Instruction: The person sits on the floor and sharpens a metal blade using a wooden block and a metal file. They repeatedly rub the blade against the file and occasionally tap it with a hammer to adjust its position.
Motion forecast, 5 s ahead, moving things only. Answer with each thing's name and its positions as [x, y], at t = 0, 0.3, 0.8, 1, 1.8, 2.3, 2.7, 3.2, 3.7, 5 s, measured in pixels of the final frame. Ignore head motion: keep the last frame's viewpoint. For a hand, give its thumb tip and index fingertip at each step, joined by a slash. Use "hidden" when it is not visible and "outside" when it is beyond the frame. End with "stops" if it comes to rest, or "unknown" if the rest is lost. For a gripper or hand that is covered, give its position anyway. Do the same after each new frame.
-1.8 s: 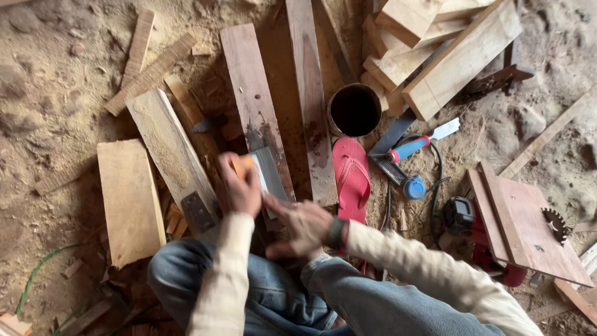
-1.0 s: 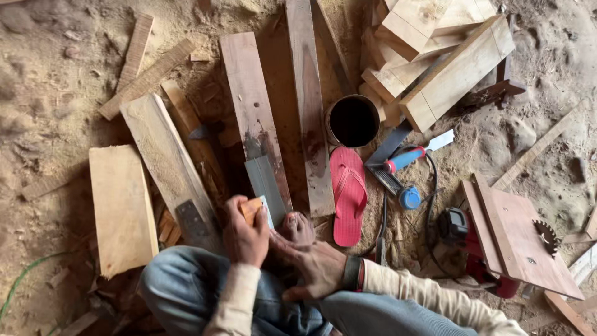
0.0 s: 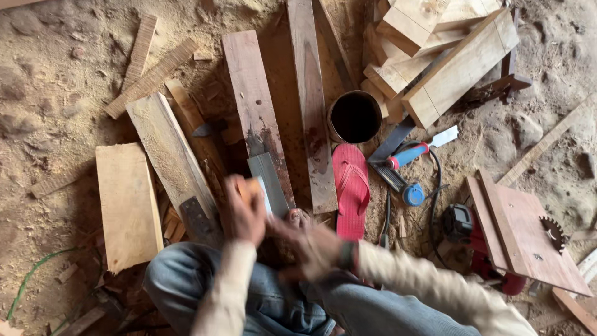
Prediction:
orange wooden block with metal blade: [252, 191] [240, 157] [242, 160] [251, 188] [242, 163] [241, 166] [252, 199] [254, 204] [255, 206] [234, 167]
left hand: [259, 187]/[243, 177] [249, 157]/[233, 151] [248, 159]/[233, 153] [258, 185]/[241, 176] [249, 163]/[234, 156] [249, 166]/[231, 157] [259, 191]/[240, 180] [260, 197]/[242, 186] [261, 198]/[244, 190] [226, 145]/[220, 136]
right hand: [284, 274]/[275, 210] [272, 246]/[266, 182] [270, 248]/[265, 184] [278, 270]/[269, 203] [268, 251]/[265, 187] [272, 253]/[270, 191] [274, 279]/[267, 205] [278, 286]/[269, 213] [278, 289]/[269, 212] [262, 185]/[257, 145]

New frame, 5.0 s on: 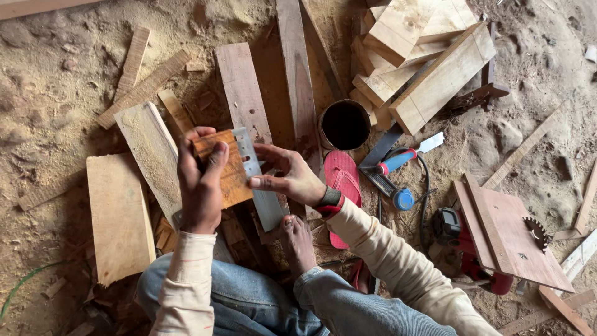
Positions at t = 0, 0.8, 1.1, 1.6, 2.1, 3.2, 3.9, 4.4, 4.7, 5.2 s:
orange wooden block with metal blade: [228, 166] [234, 186] [238, 194] [241, 207] [244, 213] [252, 203] [236, 215] [240, 212] [237, 213] [245, 196]
left hand: [220, 144]/[214, 136] [227, 164]/[225, 155] [232, 172]/[231, 164] [234, 186]/[234, 180] [237, 193]/[237, 185] [228, 194]/[244, 185] [216, 205]/[225, 199] [237, 201]/[225, 189] [233, 201]/[222, 186] [214, 207]/[225, 191]
right hand: [255, 183]/[249, 147] [259, 190]/[254, 158] [263, 188]/[255, 162] [263, 177]/[256, 162] [271, 173]/[262, 161] [267, 186]/[256, 161] [341, 132]/[339, 129] [310, 153]/[297, 150] [277, 201]/[258, 183] [269, 201]/[270, 194]

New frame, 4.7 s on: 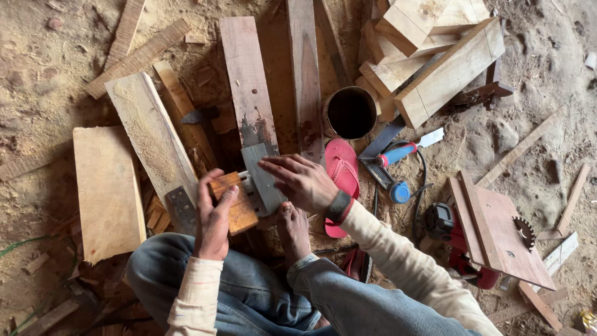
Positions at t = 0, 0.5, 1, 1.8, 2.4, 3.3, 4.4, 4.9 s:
orange wooden block with metal blade: [235, 201] [244, 183] [236, 184] [234, 178] [240, 190] [225, 151] [224, 153] [226, 158]
left hand: [232, 188]/[220, 172] [212, 194]/[222, 177] [235, 183]/[231, 180] [233, 174]/[219, 180] [248, 190]/[216, 163] [236, 154]/[202, 128] [236, 157]/[200, 131] [239, 162]/[203, 136]
right hand: [277, 190]/[259, 171] [268, 190]/[270, 182] [262, 189]/[264, 184] [266, 169]/[266, 154] [267, 213]/[257, 188] [253, 176]/[244, 148] [253, 177]/[242, 152] [258, 182]/[248, 160]

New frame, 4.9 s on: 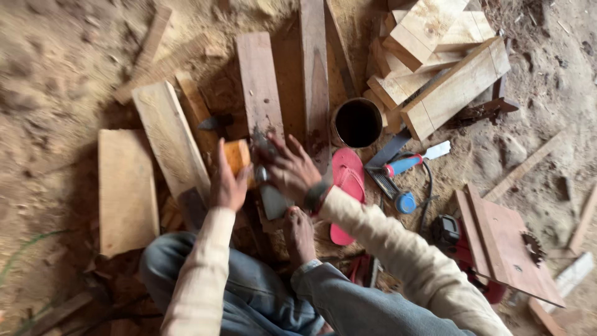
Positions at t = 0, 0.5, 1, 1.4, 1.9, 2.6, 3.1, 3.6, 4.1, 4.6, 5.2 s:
orange wooden block with metal blade: [240, 162] [244, 182] [253, 199] [248, 199] [229, 144] [242, 193] [243, 196] [241, 194] [239, 191] [241, 190] [246, 186]
left hand: [251, 167]/[219, 142] [258, 188]/[225, 163] [262, 200]/[230, 175] [261, 200]/[228, 174] [236, 139]/[210, 120] [250, 192]/[212, 152] [250, 192]/[219, 154] [247, 189]/[214, 154] [246, 186]/[210, 152] [248, 186]/[211, 152] [250, 178]/[233, 160]
right hand: [268, 186]/[260, 165] [275, 203]/[262, 180] [282, 213]/[270, 195] [281, 214]/[265, 194] [265, 153]/[252, 125] [266, 190]/[265, 185] [279, 184]/[265, 161] [275, 201]/[267, 173] [281, 204]/[273, 187] [283, 202]/[275, 192] [275, 216]/[272, 191]

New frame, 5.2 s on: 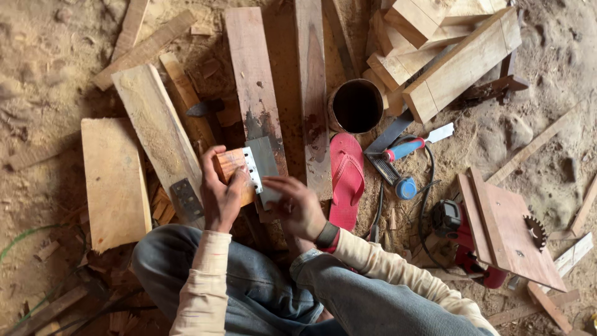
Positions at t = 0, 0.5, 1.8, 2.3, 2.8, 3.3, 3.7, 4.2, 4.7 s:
orange wooden block with metal blade: [237, 175] [245, 170] [253, 192] [221, 137] [229, 161] [227, 162] [234, 163] [251, 183] [236, 141]
left hand: [240, 166]/[222, 147] [252, 171]/[232, 157] [262, 190]/[241, 174] [225, 122]/[205, 102] [230, 148]/[210, 126] [226, 151]/[204, 129] [239, 157]/[216, 133] [255, 182]/[239, 167] [242, 150]/[222, 130]
right hand: [268, 205]/[265, 180] [270, 226]/[263, 179] [285, 256]/[271, 194] [267, 147]/[263, 109] [267, 177]/[260, 153] [272, 185]/[266, 170] [277, 184]/[275, 163] [275, 245]/[266, 193] [263, 216]/[255, 166]

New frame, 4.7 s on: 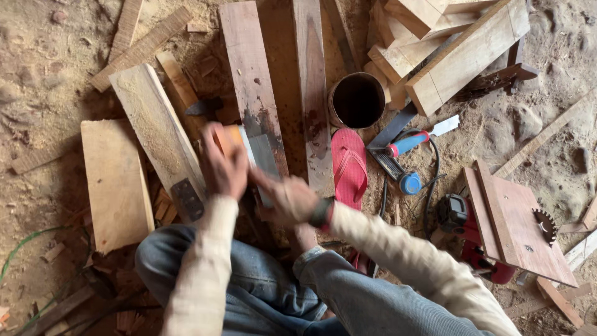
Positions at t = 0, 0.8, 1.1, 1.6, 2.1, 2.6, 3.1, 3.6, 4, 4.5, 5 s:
orange wooden block with metal blade: [233, 144] [214, 136] [220, 154] [221, 169] [236, 194] [235, 187] [242, 188] [243, 187] [241, 180] [245, 210] [246, 194]
left hand: [239, 152]/[220, 133] [215, 128]/[191, 108] [220, 147]/[196, 126] [222, 161]/[199, 141] [223, 185]/[230, 165] [239, 204]/[226, 180] [243, 202]/[233, 178] [243, 199]/[233, 175] [244, 189]/[227, 179] [259, 213]/[219, 180] [262, 205]/[225, 170]
right hand: [262, 217]/[253, 168] [263, 147]/[257, 120] [258, 168]/[252, 155] [265, 186]/[261, 179] [267, 181]/[251, 174] [265, 192]/[266, 191] [266, 182]/[263, 169] [267, 178]/[267, 170] [270, 184]/[265, 161] [265, 225]/[259, 200] [273, 210]/[262, 186]

